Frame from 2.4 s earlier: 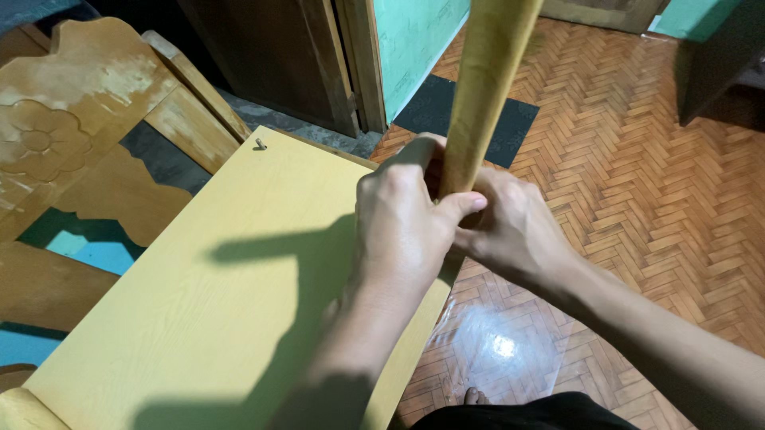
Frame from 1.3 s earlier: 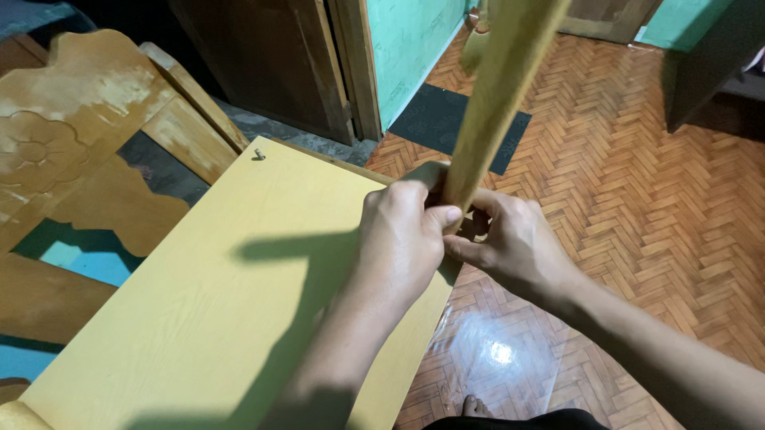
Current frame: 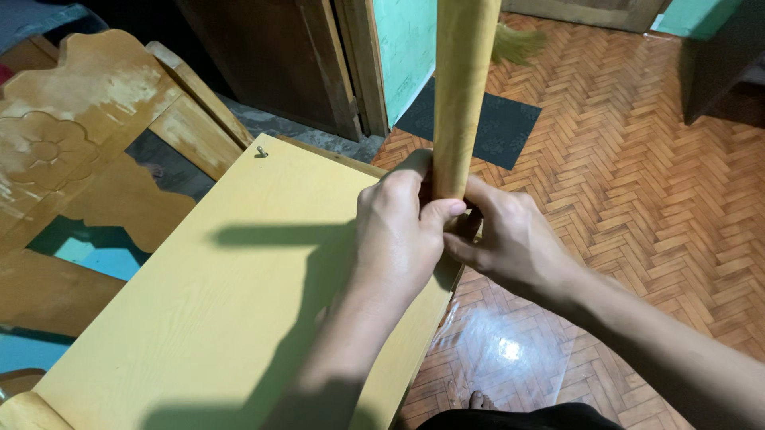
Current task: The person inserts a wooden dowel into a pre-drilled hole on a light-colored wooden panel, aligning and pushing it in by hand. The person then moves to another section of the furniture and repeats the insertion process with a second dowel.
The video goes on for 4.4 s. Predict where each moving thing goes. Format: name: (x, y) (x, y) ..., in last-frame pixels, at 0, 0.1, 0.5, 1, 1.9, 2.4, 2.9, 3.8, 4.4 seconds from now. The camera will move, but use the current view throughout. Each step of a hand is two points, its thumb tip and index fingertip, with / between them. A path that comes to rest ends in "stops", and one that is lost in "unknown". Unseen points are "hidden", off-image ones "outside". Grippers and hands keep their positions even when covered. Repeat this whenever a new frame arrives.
wooden dowel leg: (461, 84) (463, 83) (483, 87) (483, 86) (458, 86) (472, 84) (483, 91) (474, 91) (442, 225)
left hand: (459, 199)/(443, 175) (456, 200)/(444, 170) (492, 191)/(450, 169) (474, 194)/(456, 168) (481, 206)/(451, 180) (467, 200)/(444, 174) (487, 197)/(446, 171) (474, 203)/(424, 158) outside
right hand: (444, 237)/(440, 196) (442, 233)/(439, 198) (456, 235)/(451, 210) (453, 233)/(443, 197) (449, 229)/(436, 189) (444, 242)/(440, 205) (446, 234)/(443, 212) (453, 241)/(474, 224) outside

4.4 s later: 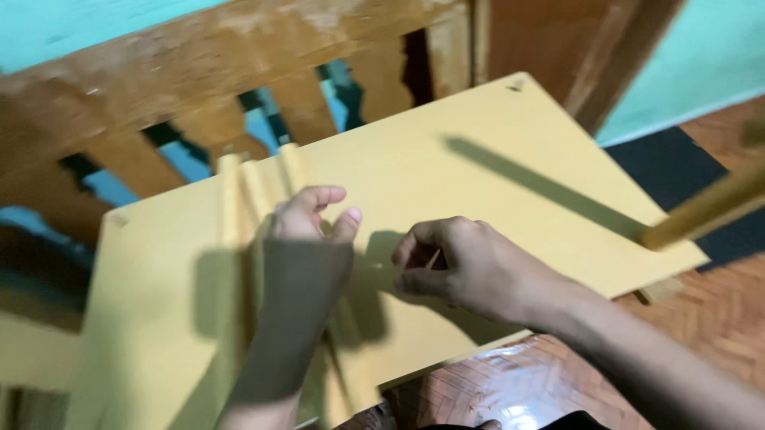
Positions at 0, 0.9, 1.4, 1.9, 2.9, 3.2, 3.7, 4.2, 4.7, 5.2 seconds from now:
wooden dowel leg: (337, 305) (348, 242) (469, 63) outside (558, 9) (553, 13) (544, 23) (540, 13) (541, 5) (544, 7)
left hand: (354, 212)/(334, 191) (369, 223)/(369, 220) (481, 97)/(470, 54) (539, 47)/(531, 26) (494, 91)/(505, 77) (510, 91)/(506, 86) (513, 98)/(506, 89) (516, 85)/(506, 70) (506, 93)/(511, 85) (504, 93)/(508, 71)
right hand: (402, 282)/(406, 272) (350, 256)/(351, 232) (464, 168)/(472, 151) (510, 105)/(525, 79) (536, 32)/(548, 20) (536, 32)/(546, 18) (529, 46)/(538, 19) (516, 57)/(537, 34) (517, 66)/(539, 45) (518, 81)/(536, 65)

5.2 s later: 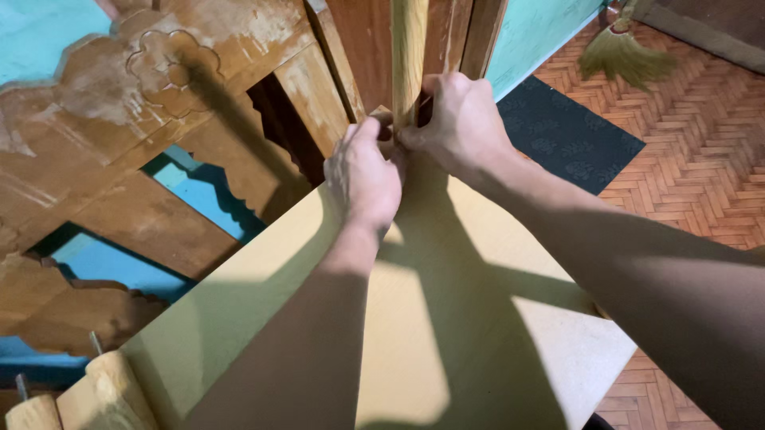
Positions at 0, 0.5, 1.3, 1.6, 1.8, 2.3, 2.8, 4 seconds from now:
wooden dowel leg: (409, 54) (395, 51) (408, 69) (406, 68) (411, 67) (402, 73) (400, 77) (401, 84)
left hand: (395, 149)/(390, 124) (381, 148)/(390, 132) (401, 142)/(393, 126) (411, 152)/(387, 122) (400, 151)/(387, 125) (393, 145)/(387, 130) (382, 153)/(388, 133) (378, 154)/(380, 132)
right hand: (407, 137)/(419, 113) (404, 129)/(411, 102) (400, 130)/(414, 107) (395, 135)/(415, 104) (395, 136)/(410, 103) (402, 132)/(406, 100) (399, 137)/(409, 98) (407, 133)/(421, 107)

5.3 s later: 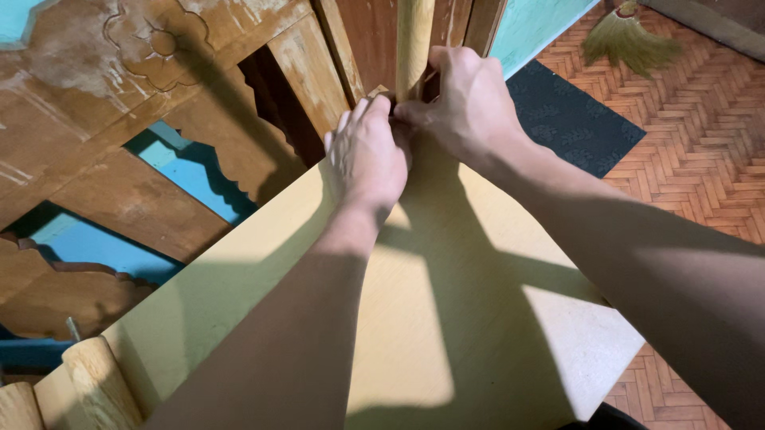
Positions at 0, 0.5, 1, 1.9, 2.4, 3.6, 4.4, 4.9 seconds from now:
left hand: (384, 136)/(389, 116) (382, 124)/(392, 108) (400, 129)/(388, 105) (385, 121)/(390, 96) (384, 116)/(392, 112) (386, 111)/(392, 110) (379, 116)/(385, 97) (418, 124)/(401, 110)
right hand: (405, 110)/(418, 79) (400, 108)/(417, 74) (400, 110)/(430, 90) (399, 106)/(431, 83) (403, 97)/(425, 65) (407, 103)/(425, 48) (402, 104)/(430, 72) (407, 97)/(421, 57)

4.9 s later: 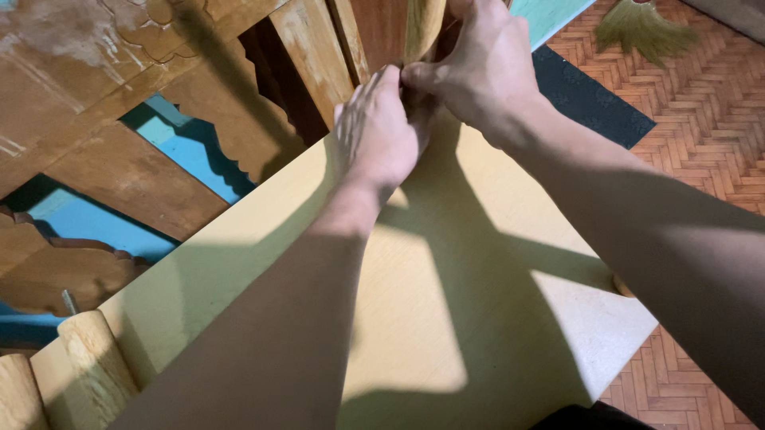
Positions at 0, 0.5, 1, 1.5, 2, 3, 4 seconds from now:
wooden dowel leg: (424, 29) (422, 39) (432, 27) outside outside (425, 5) (434, 8)
left hand: (423, 104)/(406, 88) (388, 102)/(398, 90) (389, 102)/(397, 76) (415, 106)/(403, 84) (391, 103)/(401, 81) (387, 110)/(399, 92) (400, 106)/(403, 69)
right hand: (413, 74)/(429, 31) (423, 89)/(423, 61) (416, 97)/(436, 66) (401, 75)/(433, 26) (425, 83)/(427, 46) (412, 69)/(426, 30) (406, 83)/(427, 55)

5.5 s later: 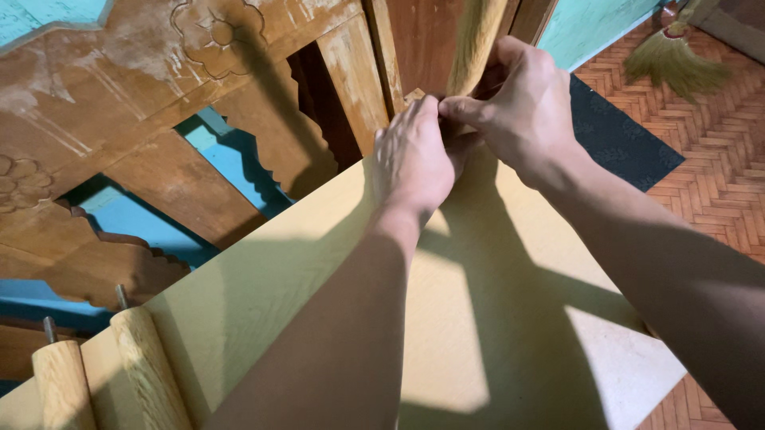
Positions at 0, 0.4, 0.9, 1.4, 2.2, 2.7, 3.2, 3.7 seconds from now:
wooden dowel leg: (477, 45) (474, 48) (478, 50) (470, 57) (468, 44) (472, 53) (479, 52) (468, 61)
left hand: (448, 136)/(438, 116) (426, 136)/(437, 120) (426, 127)/(432, 104) (423, 137)/(433, 100) (433, 149)/(440, 124) (427, 124)/(436, 118) (458, 132)/(437, 98) (420, 139)/(436, 121)
right hand: (449, 106)/(469, 77) (453, 103)/(474, 61) (440, 106)/(472, 64) (453, 124)/(469, 97) (450, 103)/(473, 79) (451, 112)/(487, 74) (444, 101)/(488, 64) (453, 123)/(459, 97)

